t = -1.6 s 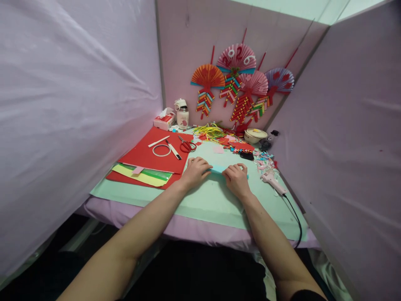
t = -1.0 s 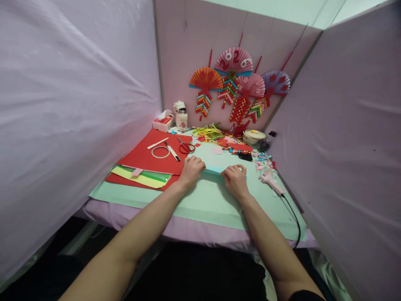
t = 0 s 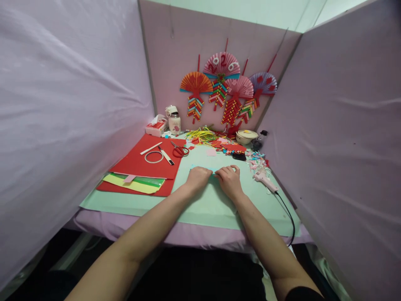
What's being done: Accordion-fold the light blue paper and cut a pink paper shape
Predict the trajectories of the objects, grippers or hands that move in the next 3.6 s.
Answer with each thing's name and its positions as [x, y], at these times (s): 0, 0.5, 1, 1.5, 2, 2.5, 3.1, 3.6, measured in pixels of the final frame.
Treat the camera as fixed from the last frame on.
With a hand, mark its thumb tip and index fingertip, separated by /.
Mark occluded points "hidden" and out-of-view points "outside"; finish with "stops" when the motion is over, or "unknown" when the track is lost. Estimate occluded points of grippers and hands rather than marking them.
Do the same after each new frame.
light blue paper sheet: [214, 171] [213, 171] [212, 171] [212, 169] [212, 167] [205, 152] [208, 171] [210, 174]
left hand: [208, 176]/[209, 176] [204, 176]/[207, 176] [199, 173]/[203, 173] [196, 172]/[201, 170] [196, 168]/[202, 166] [203, 164]/[200, 164] [215, 184]/[213, 187] [204, 178]/[205, 179]
right hand: [217, 173]/[216, 175] [217, 173]/[218, 176] [220, 172]/[223, 176] [224, 171]/[224, 174] [224, 170]/[225, 168] [206, 180]/[209, 172] [220, 176]/[217, 177] [216, 179]/[214, 178]

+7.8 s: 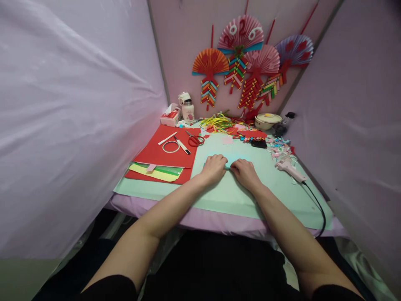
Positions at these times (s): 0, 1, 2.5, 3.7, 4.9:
left hand: [227, 167]/[228, 168] [220, 167]/[218, 168] [210, 166]/[203, 166] [217, 168]/[213, 166] [217, 167]/[208, 163]
right hand: [233, 167]/[231, 169] [233, 168]/[236, 171] [247, 170]/[251, 173] [231, 169]/[236, 171] [241, 170]/[247, 170]

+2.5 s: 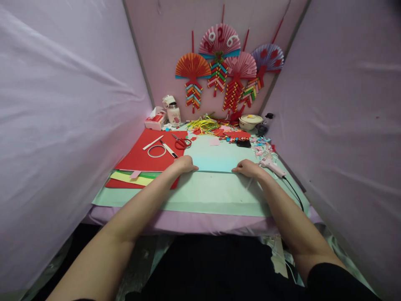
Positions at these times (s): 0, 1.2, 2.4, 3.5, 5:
left hand: [197, 169]/[191, 169] [205, 170]/[201, 168] [205, 170]/[196, 166] [209, 175]/[213, 171] [197, 178]/[201, 176]
right hand: [233, 170]/[237, 173] [218, 170]/[223, 172] [228, 170]/[234, 170] [224, 176]/[216, 170] [238, 178]/[235, 182]

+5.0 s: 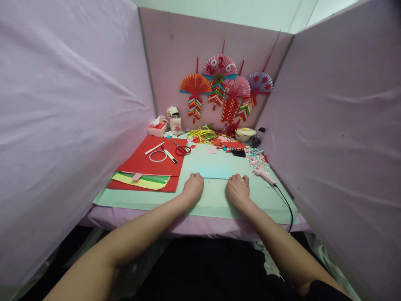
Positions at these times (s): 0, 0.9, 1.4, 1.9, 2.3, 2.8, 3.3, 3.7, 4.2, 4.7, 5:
light blue paper sheet: [216, 172] [216, 170] [212, 169] [212, 170] [212, 168] [212, 165] [211, 164] [211, 165] [213, 163] [214, 153] [224, 160]
left hand: [195, 184]/[199, 182] [209, 174]/[209, 176] [210, 171]/[210, 172] [206, 168]/[207, 169] [205, 167]/[201, 167] [199, 164]/[201, 166] [193, 162]/[196, 164] [191, 165]/[196, 164] [191, 162]/[197, 163] [189, 157]/[195, 155] [207, 168]/[213, 166]
right hand: [234, 185]/[231, 188] [221, 174]/[220, 176] [215, 170]/[215, 174] [218, 168]/[219, 171] [220, 167]/[223, 171] [224, 167]/[225, 168] [230, 166]/[227, 168] [231, 166]/[226, 167] [233, 164]/[231, 166] [223, 165]/[226, 167] [222, 158]/[222, 161]

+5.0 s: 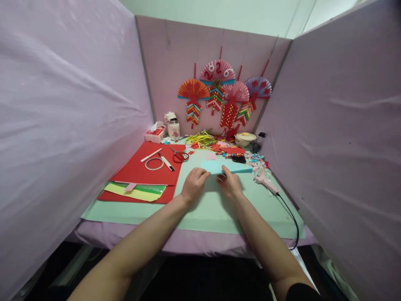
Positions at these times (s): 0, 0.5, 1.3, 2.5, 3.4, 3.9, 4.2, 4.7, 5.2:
light blue paper sheet: [223, 167] [218, 173] [211, 178] [210, 179] stops
left hand: [205, 176]/[211, 174] [214, 189]/[215, 190] [206, 185]/[208, 184] [197, 180]/[191, 181] [196, 181]/[187, 181] [196, 181]/[187, 180] [199, 180]/[201, 177] [206, 188]/[209, 186] [200, 188]/[201, 189]
right hand: [221, 166]/[221, 168] [226, 177]/[221, 175] [215, 185]/[213, 185] [221, 185]/[225, 189] [227, 186]/[233, 190] [227, 186]/[234, 190] [226, 184]/[225, 180] [219, 191]/[211, 184] [225, 192]/[221, 190]

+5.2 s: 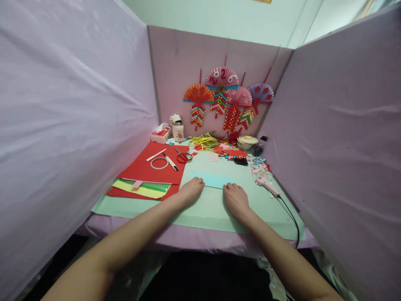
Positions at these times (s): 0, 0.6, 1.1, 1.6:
left hand: [203, 187]/[204, 188] [193, 188]/[197, 188] [191, 190]/[198, 186] [196, 190]/[200, 183]

